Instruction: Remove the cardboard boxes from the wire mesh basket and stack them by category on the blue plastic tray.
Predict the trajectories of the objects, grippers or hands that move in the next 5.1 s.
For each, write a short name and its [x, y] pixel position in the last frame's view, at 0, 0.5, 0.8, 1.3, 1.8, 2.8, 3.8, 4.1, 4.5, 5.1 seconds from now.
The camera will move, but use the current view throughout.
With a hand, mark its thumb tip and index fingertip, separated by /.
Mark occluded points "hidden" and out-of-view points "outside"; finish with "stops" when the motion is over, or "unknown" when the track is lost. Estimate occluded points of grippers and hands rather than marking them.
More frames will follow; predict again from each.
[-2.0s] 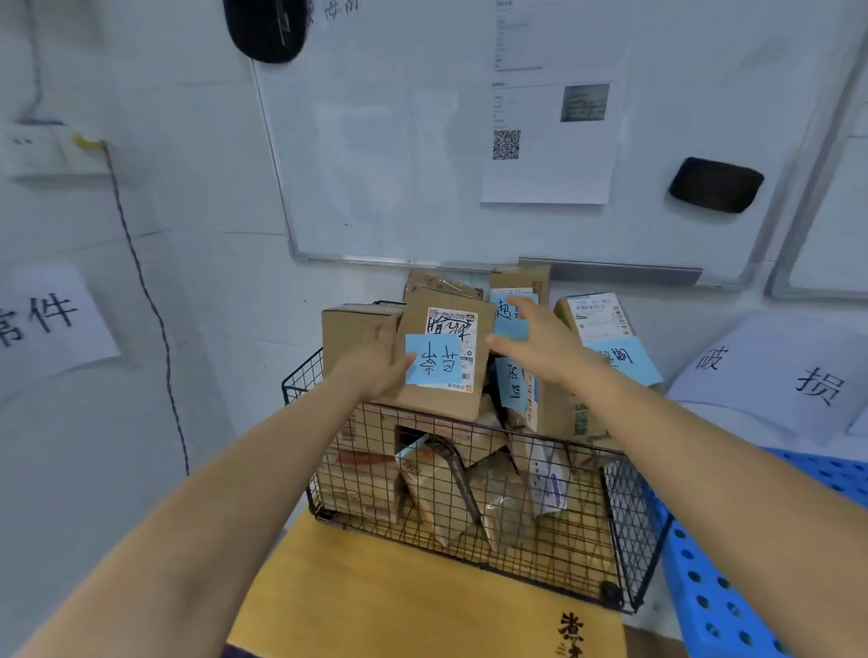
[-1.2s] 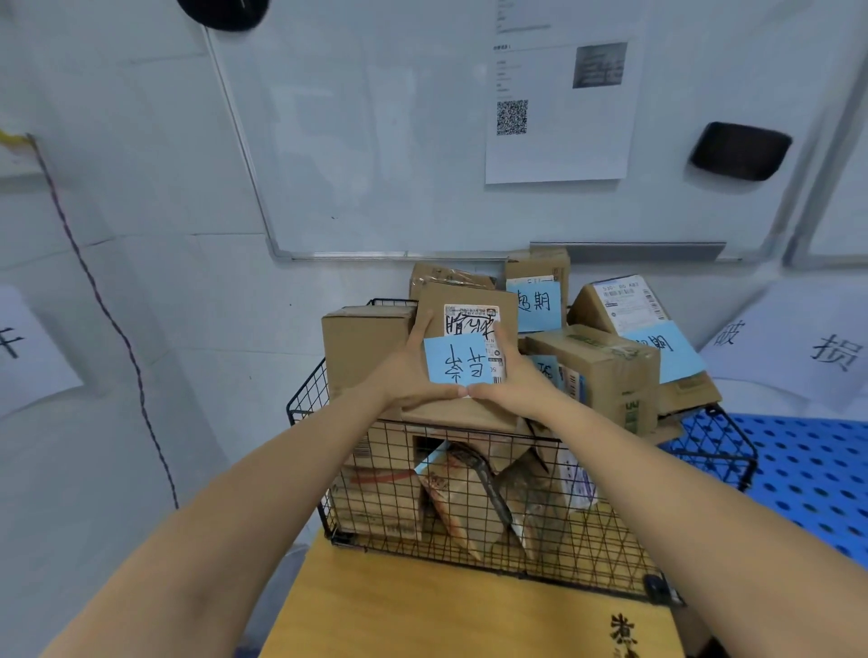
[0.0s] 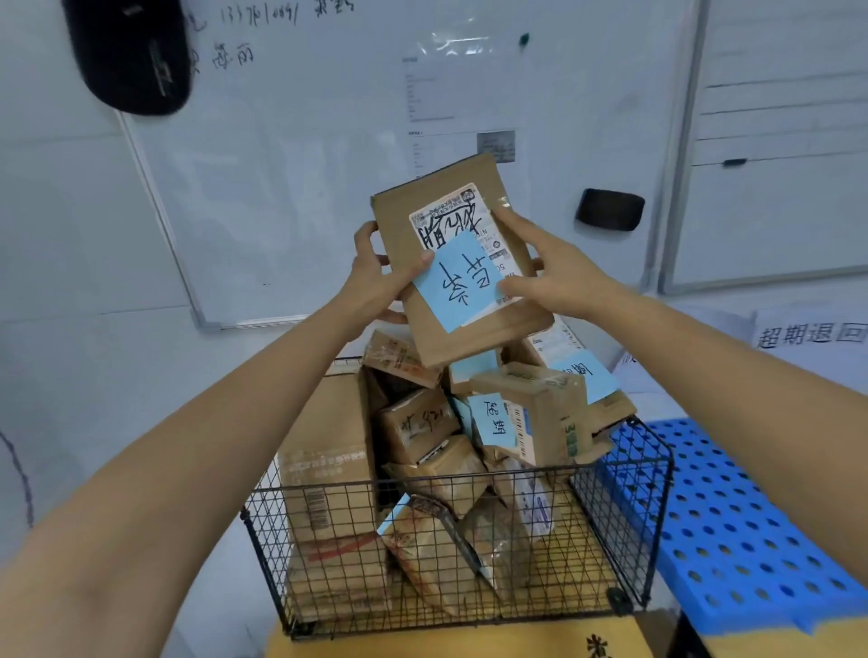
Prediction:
flat cardboard box with blue note and handwritten shipping label: [458, 261] [662, 269] [853, 284] outside [831, 366] [749, 434] [651, 427] [652, 426] [655, 442] [655, 442]
left hand: [431, 252]/[381, 220] [588, 245]/[548, 227] [744, 279]/[699, 290] outside/[827, 359] [791, 399]/[751, 403] [797, 463]/[743, 472] [702, 426]/[626, 413] [699, 424]/[626, 419] [716, 362]/[646, 342] [719, 362]/[622, 334]
right hand: [500, 283]/[494, 202] [703, 265]/[680, 186] outside/[825, 185] outside outside [777, 401]/[770, 377] [660, 414]/[645, 391] [664, 412]/[651, 387] [701, 359]/[681, 324] [682, 361]/[640, 299]

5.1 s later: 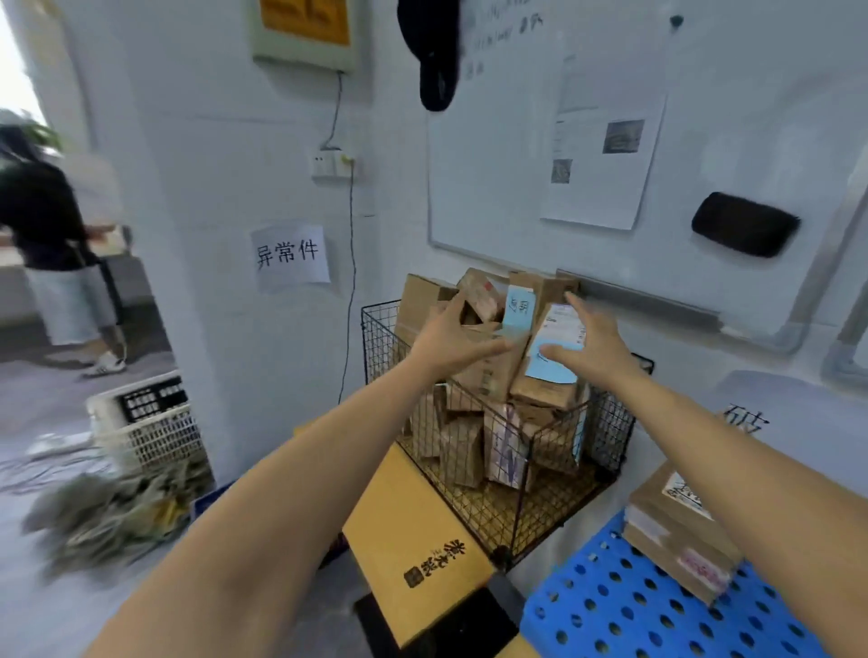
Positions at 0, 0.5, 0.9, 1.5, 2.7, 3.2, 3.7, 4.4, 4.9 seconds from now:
small cardboard box with blue 超期 note: [534, 307] [534, 307] [534, 307] [534, 307] [514, 278] [503, 224] [592, 245] outside outside
left hand: [516, 342]/[470, 289] [344, 333]/[318, 281] [380, 308]/[363, 267] [497, 302]/[498, 267] [502, 304]/[510, 249] [477, 250]/[508, 202] [531, 284]/[618, 215] outside outside
right hand: [538, 348]/[565, 294] [369, 306]/[396, 259] [407, 276]/[430, 233] [509, 297]/[528, 258] [499, 293]/[521, 246] [512, 247]/[527, 196] [579, 277]/[654, 201] outside outside

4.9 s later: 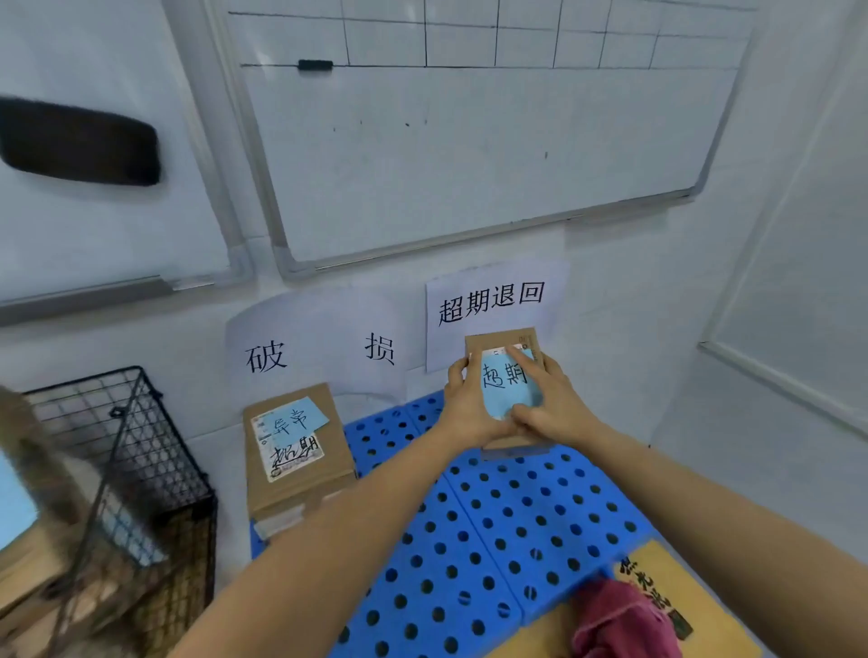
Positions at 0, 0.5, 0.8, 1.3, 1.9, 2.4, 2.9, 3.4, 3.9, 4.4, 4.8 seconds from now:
small cardboard box with blue 超期 note: [507, 388] [446, 403] [442, 399] stops
left hand: [539, 427]/[492, 361] [477, 403]/[430, 379] [465, 384]/[423, 368] [445, 401]/[421, 378] [298, 409]/[246, 388] outside outside outside outside outside outside
right hand: [506, 408]/[506, 344] [453, 404]/[438, 366] [439, 390]/[431, 363] [441, 378]/[442, 345] [316, 399]/[301, 336] outside outside outside outside outside outside

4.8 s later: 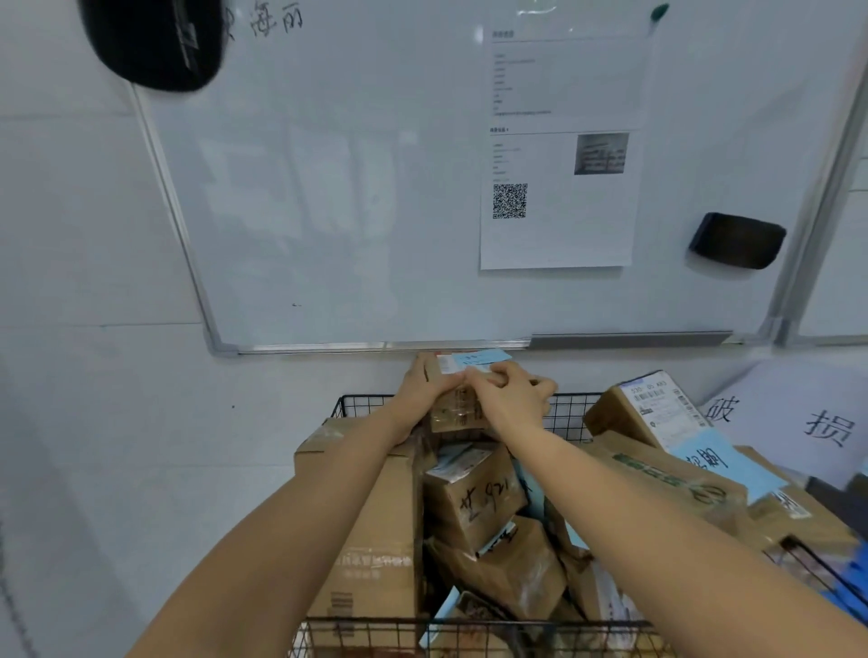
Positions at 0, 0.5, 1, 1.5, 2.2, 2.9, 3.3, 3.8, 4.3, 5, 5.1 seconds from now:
flat cardboard box with red stripe and blue note: [468, 391] [498, 376] [532, 369] [621, 432] outside outside outside [756, 455] [766, 458] [757, 468] [757, 468]
left hand: [477, 375]/[452, 366] [466, 359]/[446, 353] [502, 354]/[478, 330] [589, 383]/[610, 350] outside outside outside/[788, 462] [771, 453]/[709, 427] [750, 430]/[685, 407] [790, 379]/[707, 342] [766, 391]/[681, 353]
right hand: [468, 368]/[492, 368] [516, 373]/[532, 360] [576, 372]/[608, 324] [677, 391]/[652, 332] outside outside outside [781, 455]/[766, 426] [793, 448]/[779, 426] [836, 385]/[799, 329] [817, 395]/[777, 335]

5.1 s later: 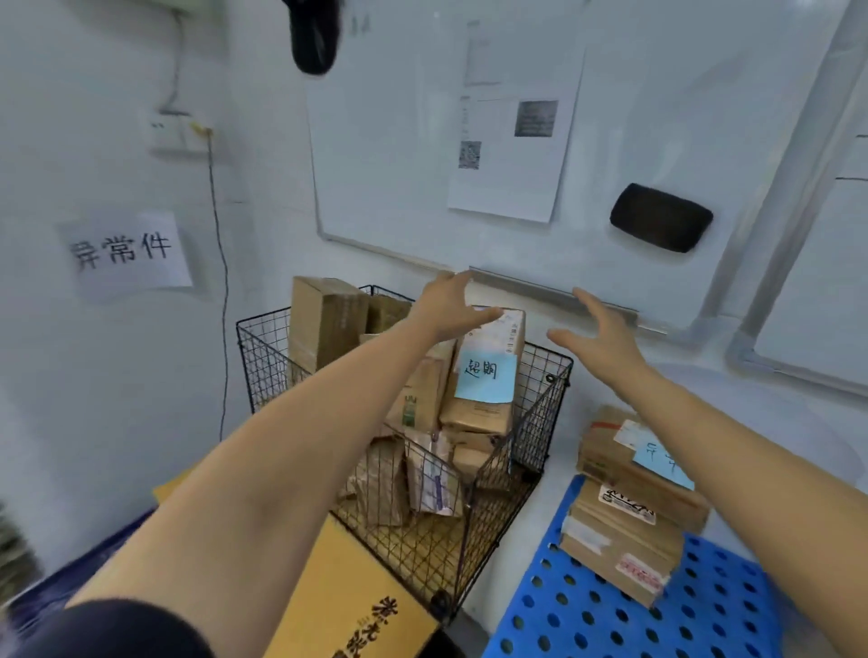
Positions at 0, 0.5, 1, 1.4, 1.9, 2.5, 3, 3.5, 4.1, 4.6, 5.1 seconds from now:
long cardboard box with blue 异常 note: [325, 326] [325, 326] [325, 326] [325, 326] [318, 338] [279, 258] [275, 258] [303, 265] [398, 260] [679, 508] [751, 619]
left hand: [499, 310]/[470, 271] [343, 289]/[315, 259] [295, 286]/[281, 265] [298, 284]/[287, 270] [328, 281]/[333, 282] [265, 204]/[283, 226] [261, 208]/[260, 224] [285, 259]/[302, 234] [348, 253]/[435, 213] [599, 518]/[695, 378] [722, 650]/[723, 509]
right hand: [546, 331]/[571, 288] [391, 270]/[417, 238] [322, 276]/[352, 257] [316, 291]/[346, 274] [326, 281]/[371, 287] [276, 210]/[337, 202] [298, 218]/[297, 235] [299, 269]/[328, 230] [396, 262]/[449, 218] [694, 551]/[832, 477] outside/[851, 603]

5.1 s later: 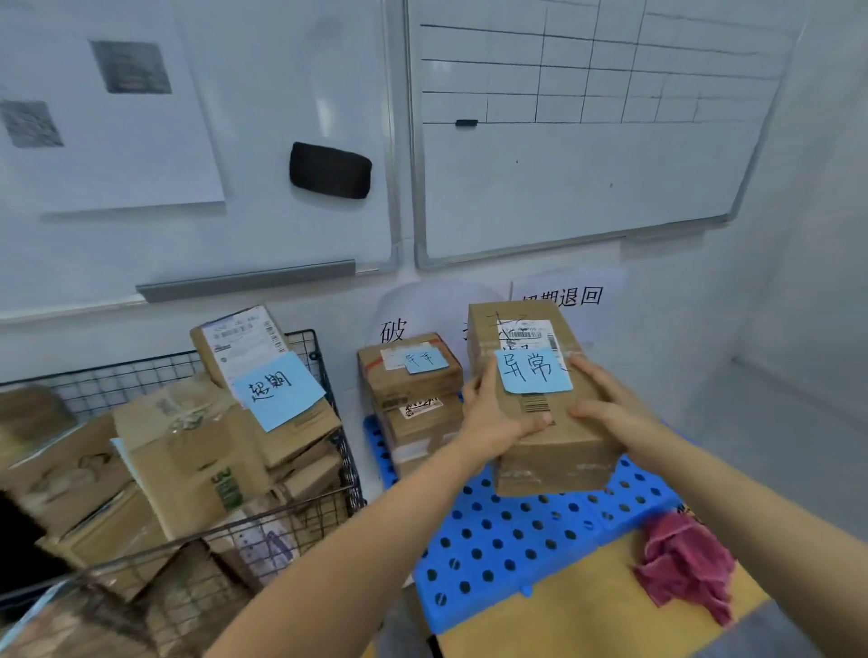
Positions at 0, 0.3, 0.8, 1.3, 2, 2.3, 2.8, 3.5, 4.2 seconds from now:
long cardboard box with blue 异常 note: [540, 397] [532, 388] [520, 383] [503, 396] [495, 413] [496, 410] [508, 407] [513, 401] [540, 417]
left hand: [556, 419]/[500, 353] [544, 405]/[496, 352] [535, 396]/[483, 358] [517, 409]/[467, 378] [424, 414]/[404, 394] [423, 421]/[359, 414] [440, 421]/[386, 413] [432, 411]/[389, 411] [326, 318]/[240, 302]
right hand: [565, 406]/[565, 353] [555, 393]/[557, 349] [538, 388]/[532, 352] [518, 405]/[510, 372] [511, 419]/[506, 389] [504, 420]/[505, 385] [513, 419]/[518, 393] [512, 402]/[513, 372] [379, 339]/[377, 292]

